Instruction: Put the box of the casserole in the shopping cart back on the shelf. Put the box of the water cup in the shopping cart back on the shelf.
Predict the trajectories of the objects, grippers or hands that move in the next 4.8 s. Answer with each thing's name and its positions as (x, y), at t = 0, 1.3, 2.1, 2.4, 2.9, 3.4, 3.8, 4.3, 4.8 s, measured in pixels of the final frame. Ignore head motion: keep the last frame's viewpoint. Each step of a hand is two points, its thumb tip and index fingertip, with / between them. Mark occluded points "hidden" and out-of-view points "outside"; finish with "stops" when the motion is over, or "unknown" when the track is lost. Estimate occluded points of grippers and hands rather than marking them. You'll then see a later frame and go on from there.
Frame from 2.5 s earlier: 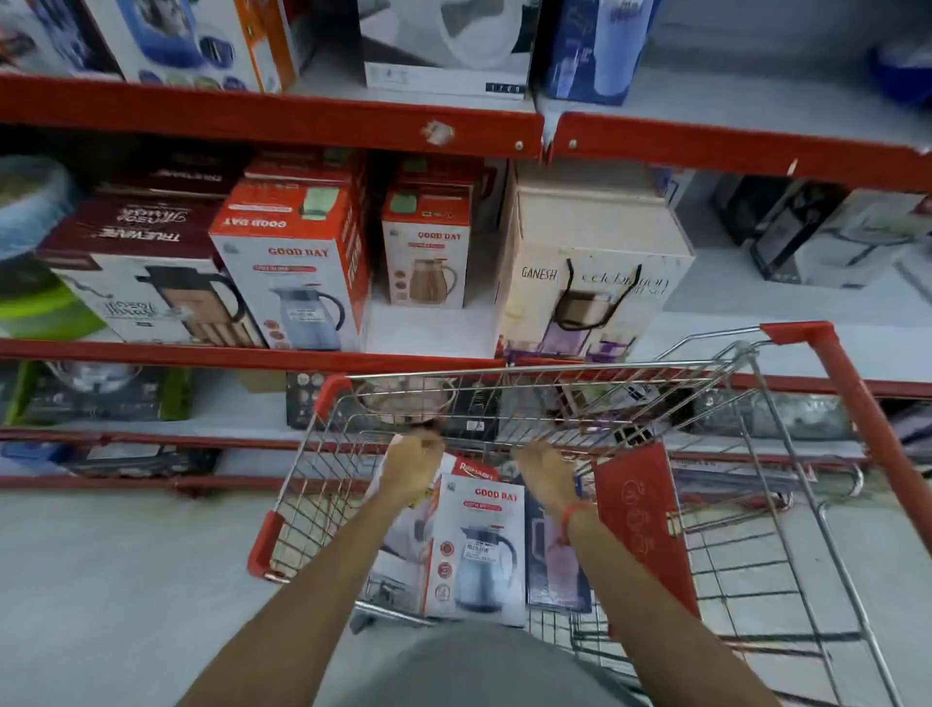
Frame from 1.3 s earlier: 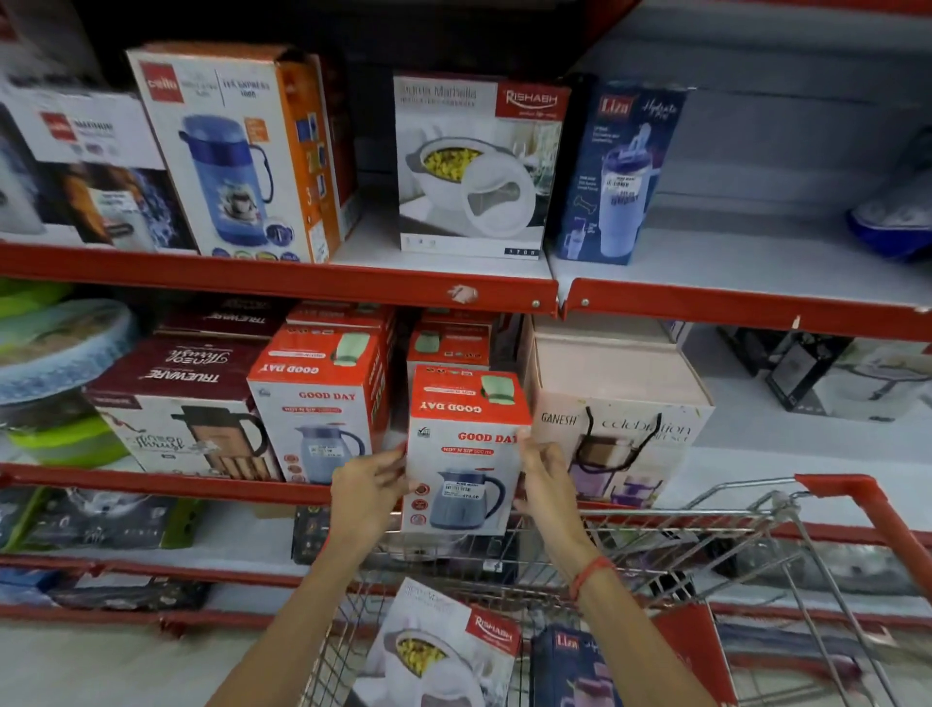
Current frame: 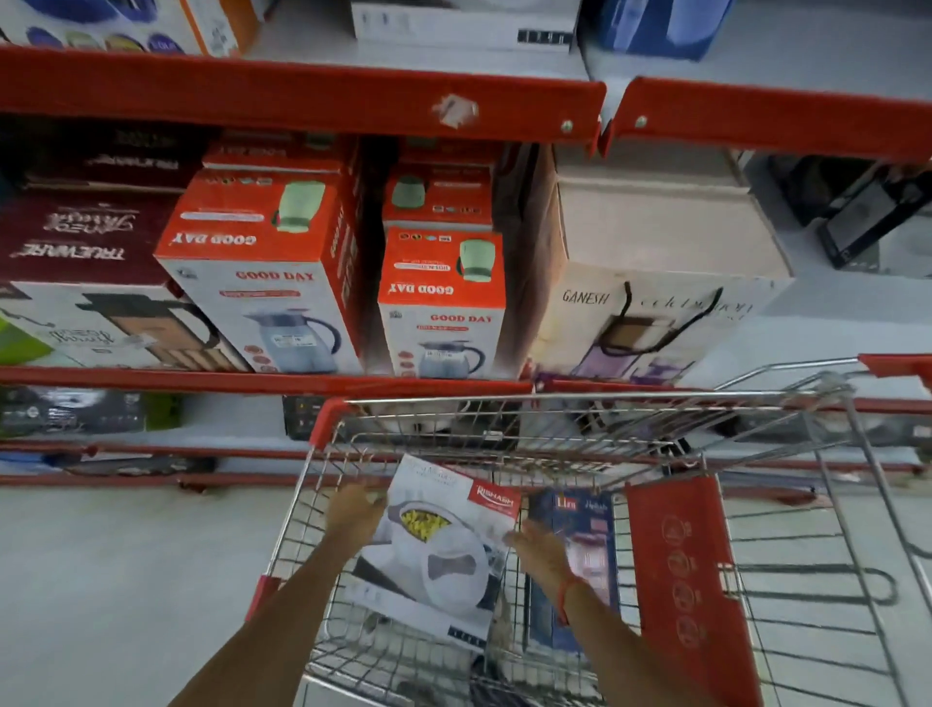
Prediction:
white and red Rishabh casserole box: (434, 551) (466, 564) outside outside outside outside stops
blue Liza box with pink cup picture: (577, 566) (577, 566) (577, 566) (577, 566) (577, 566) (577, 566) (577, 566) (588, 559) (557, 549)
left hand: (387, 494)/(382, 484) (392, 573)/(377, 559) (341, 108)/outside outside outside (492, 227)/(506, 191) (529, 499)/(538, 491) (540, 582)/(530, 554) (534, 563)/(527, 548)
right hand: (500, 539)/(501, 543) (557, 552)/(562, 514) (831, 20)/outside outside outside (651, 234)/(644, 213) (621, 514)/(615, 512) (598, 587)/(613, 583) (564, 558)/(575, 546)

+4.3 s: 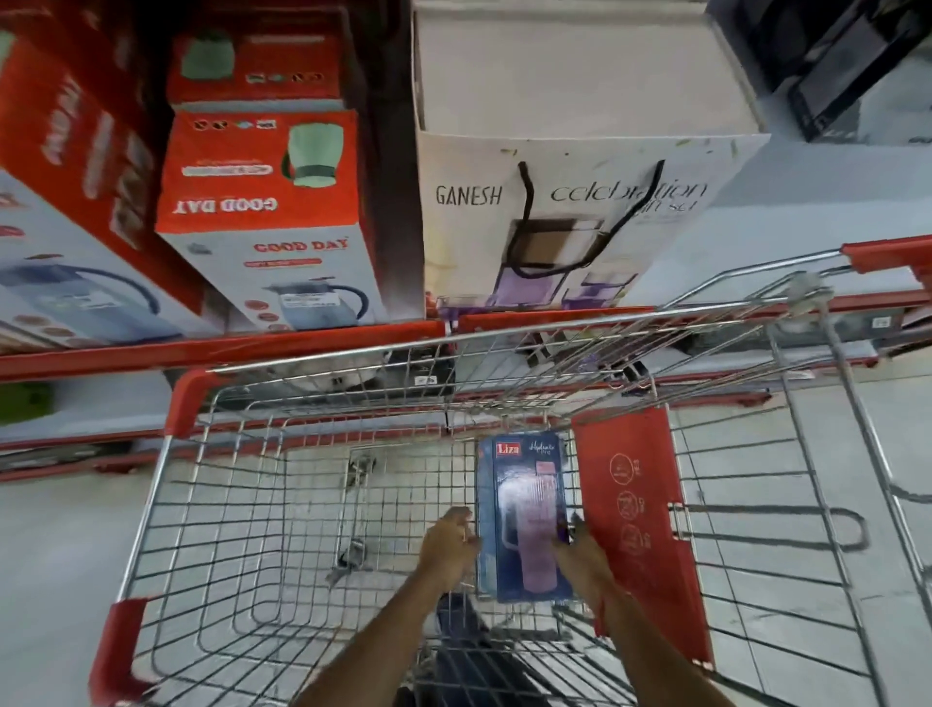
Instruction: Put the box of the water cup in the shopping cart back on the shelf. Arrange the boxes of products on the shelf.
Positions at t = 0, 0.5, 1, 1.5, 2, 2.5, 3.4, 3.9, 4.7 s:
blue Liza box with pink cup picture: (524, 516) (484, 513) outside hidden hidden hidden hidden hidden hidden
left hand: (478, 541)/(468, 510) (467, 524)/(461, 506) (397, 572)/(368, 477) (364, 592)/(332, 476) outside unknown
right hand: (541, 537)/(560, 527) (499, 517)/(515, 496) (496, 552)/(501, 493) (491, 565)/(501, 477) unknown

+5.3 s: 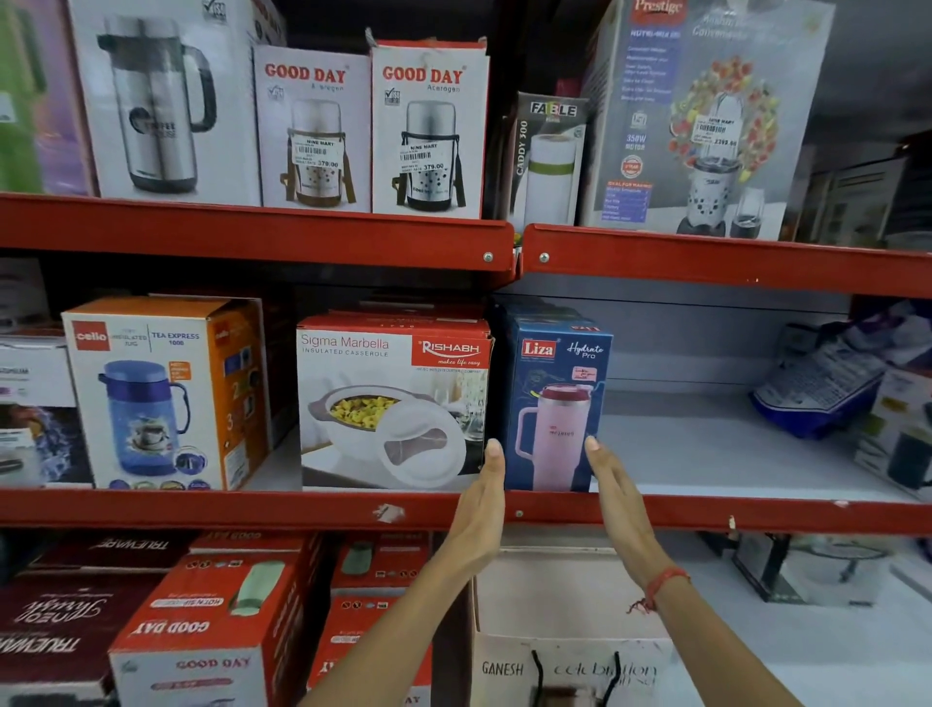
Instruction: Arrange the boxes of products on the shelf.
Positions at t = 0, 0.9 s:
small orange and white Good Day kettle box: (358, 646) (356, 696)
left hand: (498, 438)/(501, 447) (280, 632)/(331, 666)
right hand: (587, 442)/(590, 431) (361, 680)/(385, 671)

